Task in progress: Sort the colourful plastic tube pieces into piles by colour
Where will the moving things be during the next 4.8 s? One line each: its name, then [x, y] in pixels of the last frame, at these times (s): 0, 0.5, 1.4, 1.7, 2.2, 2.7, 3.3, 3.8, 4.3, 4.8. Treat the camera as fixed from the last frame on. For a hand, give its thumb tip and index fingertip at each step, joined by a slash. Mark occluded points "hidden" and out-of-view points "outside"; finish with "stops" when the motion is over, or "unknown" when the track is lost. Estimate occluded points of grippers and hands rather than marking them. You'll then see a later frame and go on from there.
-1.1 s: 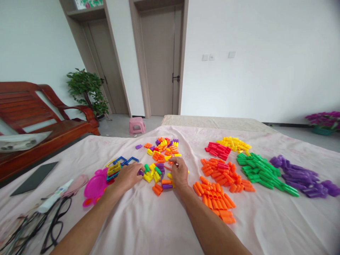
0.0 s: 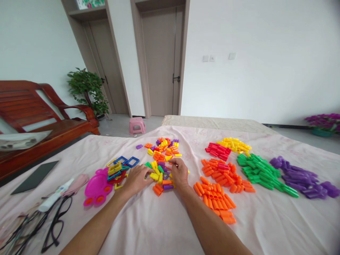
red magnetic triangle tile: hidden hidden hidden hidden hidden [158, 164] [140, 170] [122, 176] stops
left hand: [152, 178]/[152, 173] [158, 175]/[156, 175] [162, 170]/[163, 173] [162, 170]/[162, 172] [164, 172]/[166, 172] [153, 164]/[153, 165] [132, 163]/[134, 158] [161, 170]/[162, 165] [170, 164]/[171, 166] [151, 157]/[152, 157]
right hand: [174, 165]/[170, 162] [173, 165]/[168, 163] [174, 165]/[169, 162] [174, 165]/[169, 162] [174, 165]/[170, 161] [177, 163]/[173, 160] [177, 163]/[172, 160] [177, 161]/[174, 158] [181, 159]/[178, 155] [182, 158]/[179, 155]

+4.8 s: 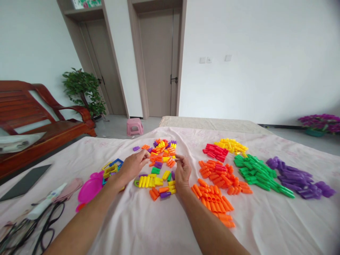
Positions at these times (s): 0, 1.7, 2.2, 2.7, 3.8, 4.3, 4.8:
heap of mixed-colour tube pieces: [161, 162] [163, 168] [165, 169] [167, 169] hidden [160, 170] [160, 170]
orange tube piece: hidden hidden hidden hidden hidden [171, 161] [204, 157]
left hand: [148, 159]/[148, 159] [160, 151]/[156, 151] [174, 147]/[172, 147] [183, 147]/[182, 145] unknown
right hand: [179, 160]/[176, 157] [179, 161]/[175, 160] [185, 160]/[183, 155] [185, 158]/[184, 153] unknown

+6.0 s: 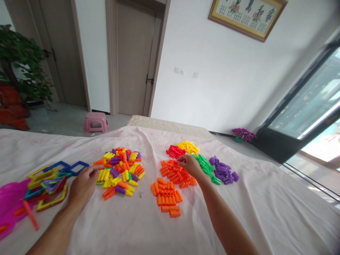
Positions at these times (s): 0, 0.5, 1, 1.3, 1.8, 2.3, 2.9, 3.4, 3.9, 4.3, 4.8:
red tube piece: [177, 163] [169, 152] hidden hidden hidden hidden hidden hidden hidden hidden hidden
orange tube piece: hidden hidden [140, 170] [140, 170] [168, 158] [180, 164] hidden hidden hidden hidden hidden
orange tube piece: hidden hidden hidden hidden hidden hidden [130, 164] [138, 160] [162, 164] hidden hidden
right hand: [178, 163]/[178, 162] [171, 152]/[169, 152] [154, 159]/[149, 157] [142, 172]/[137, 168] [169, 160]/[169, 158] [184, 165]/[185, 167] [132, 169]/[133, 165] [138, 164]/[138, 158] [165, 165]/[161, 162] [141, 163]/[138, 163] [130, 165]/[131, 161]

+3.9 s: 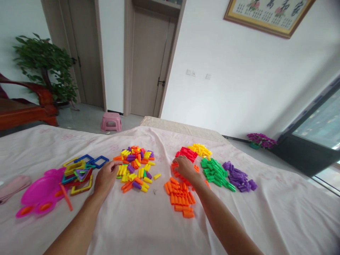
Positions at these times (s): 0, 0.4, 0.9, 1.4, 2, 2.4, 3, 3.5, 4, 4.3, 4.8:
orange tube piece: hidden hidden [143, 160] [173, 157] hidden hidden hidden hidden hidden hidden hidden
yellow tube piece: hidden hidden hidden [161, 164] [160, 163] [159, 163] [205, 149] hidden hidden hidden hidden
yellow tube piece: [157, 176] [157, 176] [157, 176] [157, 176] [157, 176] [157, 176] [157, 176] [157, 176] [153, 174] [158, 170] [206, 150]
right hand: [178, 167]/[173, 163] [154, 162]/[152, 162] [145, 163]/[145, 160] [173, 158]/[175, 157] [163, 164]/[159, 162] [163, 162]/[160, 161] [208, 151]/[206, 148] [206, 149]/[204, 147] [156, 176]/[153, 173] [161, 171]/[159, 168] [209, 153]/[205, 149]

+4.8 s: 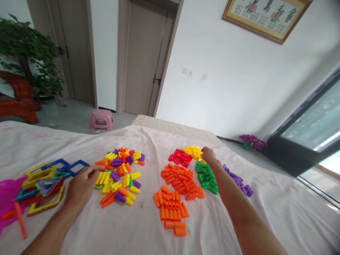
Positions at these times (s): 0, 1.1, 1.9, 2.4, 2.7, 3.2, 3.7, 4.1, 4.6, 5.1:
yellow double tube piece: [135, 176] [136, 174] [194, 149] [192, 148] hidden hidden hidden hidden hidden hidden
yellow double tube piece: hidden hidden [126, 180] [126, 180] [126, 180] [125, 180] [165, 154] [196, 153] [186, 149] hidden
right hand: [204, 156]/[200, 151] [140, 177]/[135, 171] [196, 150]/[195, 146] [194, 149]/[191, 145] [158, 162]/[154, 160] [127, 183]/[124, 176] [168, 154]/[163, 148] [200, 154]/[196, 153] [190, 150]/[186, 147] [127, 205]/[128, 193]

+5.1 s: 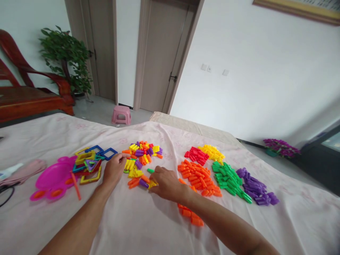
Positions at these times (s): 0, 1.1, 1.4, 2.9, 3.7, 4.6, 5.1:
yellow double tube piece: [152, 185] [161, 166] [161, 167] [217, 151] hidden hidden hidden
orange double tube piece: [146, 179] [153, 166] [153, 169] [153, 182] [152, 181] [148, 179] [148, 179]
purple tube piece: hidden hidden hidden [183, 149] [187, 147] [262, 181] hidden
left hand: [125, 158]/[129, 156] [156, 167]/[153, 161] [157, 169]/[155, 165] [158, 182]/[157, 177] [156, 182]/[157, 177] unknown
right hand: [150, 190]/[150, 181] [164, 168]/[163, 165] [164, 169]/[162, 168] [222, 153]/[217, 150] [186, 151]/[184, 147] [258, 182]/[257, 177] [252, 190]/[248, 185]

